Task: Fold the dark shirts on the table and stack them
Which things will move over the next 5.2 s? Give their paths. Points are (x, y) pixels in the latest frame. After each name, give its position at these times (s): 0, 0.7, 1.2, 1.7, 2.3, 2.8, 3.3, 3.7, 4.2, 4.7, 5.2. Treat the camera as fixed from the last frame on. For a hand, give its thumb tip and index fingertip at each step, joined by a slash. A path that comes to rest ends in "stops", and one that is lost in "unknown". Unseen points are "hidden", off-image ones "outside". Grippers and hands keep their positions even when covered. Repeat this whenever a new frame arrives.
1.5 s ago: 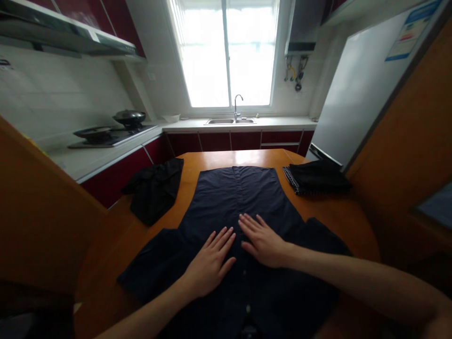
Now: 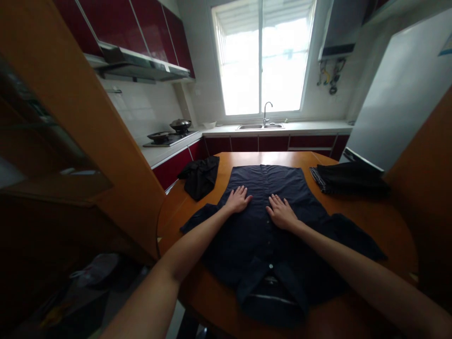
left hand: (251, 194)/(247, 187) (250, 194)/(257, 187) (251, 170)/(252, 167) (261, 173)/(264, 169) (263, 168)/(265, 164) (255, 192)/(262, 183) (249, 169)/(249, 165) (263, 172)/(263, 168) (262, 170)/(264, 166) (245, 167)/(245, 164) (262, 191)/(260, 180)
right hand: (267, 206)/(268, 197) (269, 202)/(263, 191) (277, 170)/(276, 166) (261, 179)/(259, 170) (277, 166)/(277, 161) (284, 196)/(277, 184) (284, 169)/(285, 165) (264, 171)/(264, 167) (264, 169)/(263, 164) (263, 170)/(262, 166) (262, 187)/(258, 179)

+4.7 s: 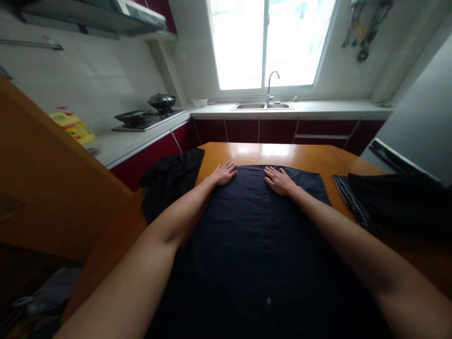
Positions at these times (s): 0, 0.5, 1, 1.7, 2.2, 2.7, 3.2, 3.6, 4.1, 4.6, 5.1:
left hand: (238, 172)/(238, 165) (262, 227)/(259, 202) (255, 313)/(255, 262) outside outside outside outside outside outside outside outside
right hand: (264, 178)/(262, 170) (261, 216)/(256, 199) (314, 268)/(306, 235) outside/(292, 297) outside outside outside outside outside outside outside

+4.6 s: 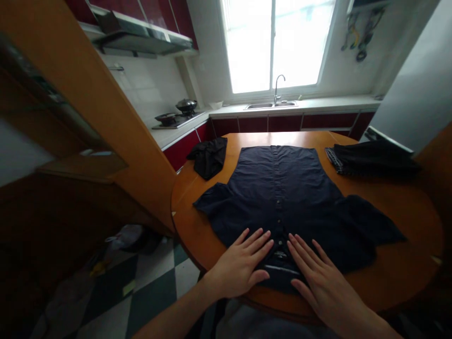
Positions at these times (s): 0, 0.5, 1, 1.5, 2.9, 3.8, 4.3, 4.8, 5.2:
left hand: (270, 277)/(275, 243) (210, 216)/(213, 209) (187, 211)/(190, 203) (193, 203)/(196, 197) (223, 186)/(225, 186) (226, 182)/(232, 180) (244, 200)/(242, 187) (229, 187)/(230, 177) (233, 189)/(233, 179)
right hand: (293, 277)/(286, 245) (297, 240)/(287, 218) (241, 187)/(235, 187) (230, 183)/(227, 187) (250, 188)/(250, 182) (255, 197)/(253, 191) (246, 198)/(243, 187) (243, 203)/(242, 189) (243, 203)/(242, 189)

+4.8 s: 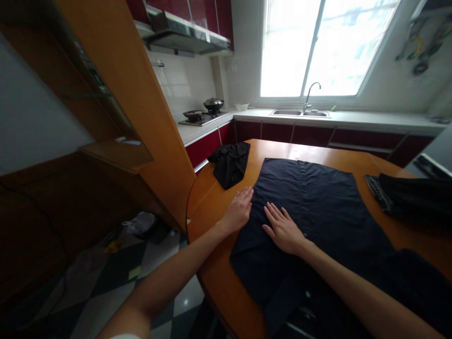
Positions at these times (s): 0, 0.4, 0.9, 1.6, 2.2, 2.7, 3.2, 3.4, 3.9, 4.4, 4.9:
left hand: (250, 204)/(253, 191) (254, 206)/(255, 194) (262, 216)/(269, 202) (255, 206)/(259, 194) (257, 211)/(266, 200) (248, 275)/(261, 244) (252, 217)/(254, 200) (247, 216)/(247, 200) (248, 219)/(250, 204) (252, 217)/(255, 202) (255, 247)/(265, 226)
right hand: (264, 226)/(264, 208) (264, 226)/(264, 207) (261, 239)/(269, 217) (258, 236)/(267, 214) (260, 236)/(267, 215) stops

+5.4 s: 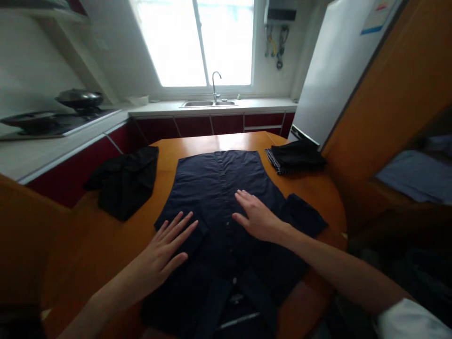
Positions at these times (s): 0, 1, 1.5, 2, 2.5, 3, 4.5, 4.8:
left hand: (186, 251)/(196, 225) (285, 236)/(292, 216) (270, 195)/(274, 192) (267, 211)/(269, 198) (262, 215)/(268, 199) (300, 298)/(315, 258) (295, 295)/(316, 262) (295, 267)/(311, 256)
right hand: (235, 215)/(234, 195) (320, 220)/(318, 216) (298, 202)/(300, 205) (291, 187)/(287, 188) (282, 194)/(286, 199) (290, 189)/(288, 191) (289, 192)/(288, 197) (290, 193)/(288, 197)

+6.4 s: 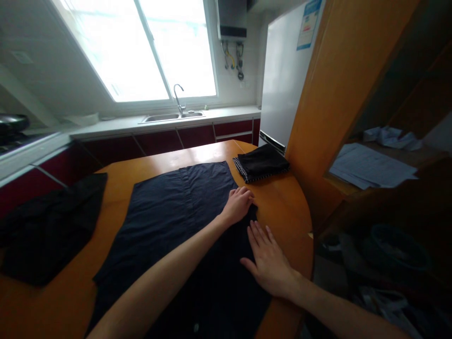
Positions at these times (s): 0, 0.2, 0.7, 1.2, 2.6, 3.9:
left hand: (253, 200)/(255, 200) (252, 214)/(262, 206) (247, 238)/(253, 234) (273, 278)/(271, 277) (223, 231)/(230, 223) (240, 204)/(240, 201)
right hand: (240, 259)/(247, 227) (241, 260)/(246, 229) (272, 225)/(266, 221) (257, 211)/(257, 211) (257, 204)/(256, 209) (257, 292)/(251, 255)

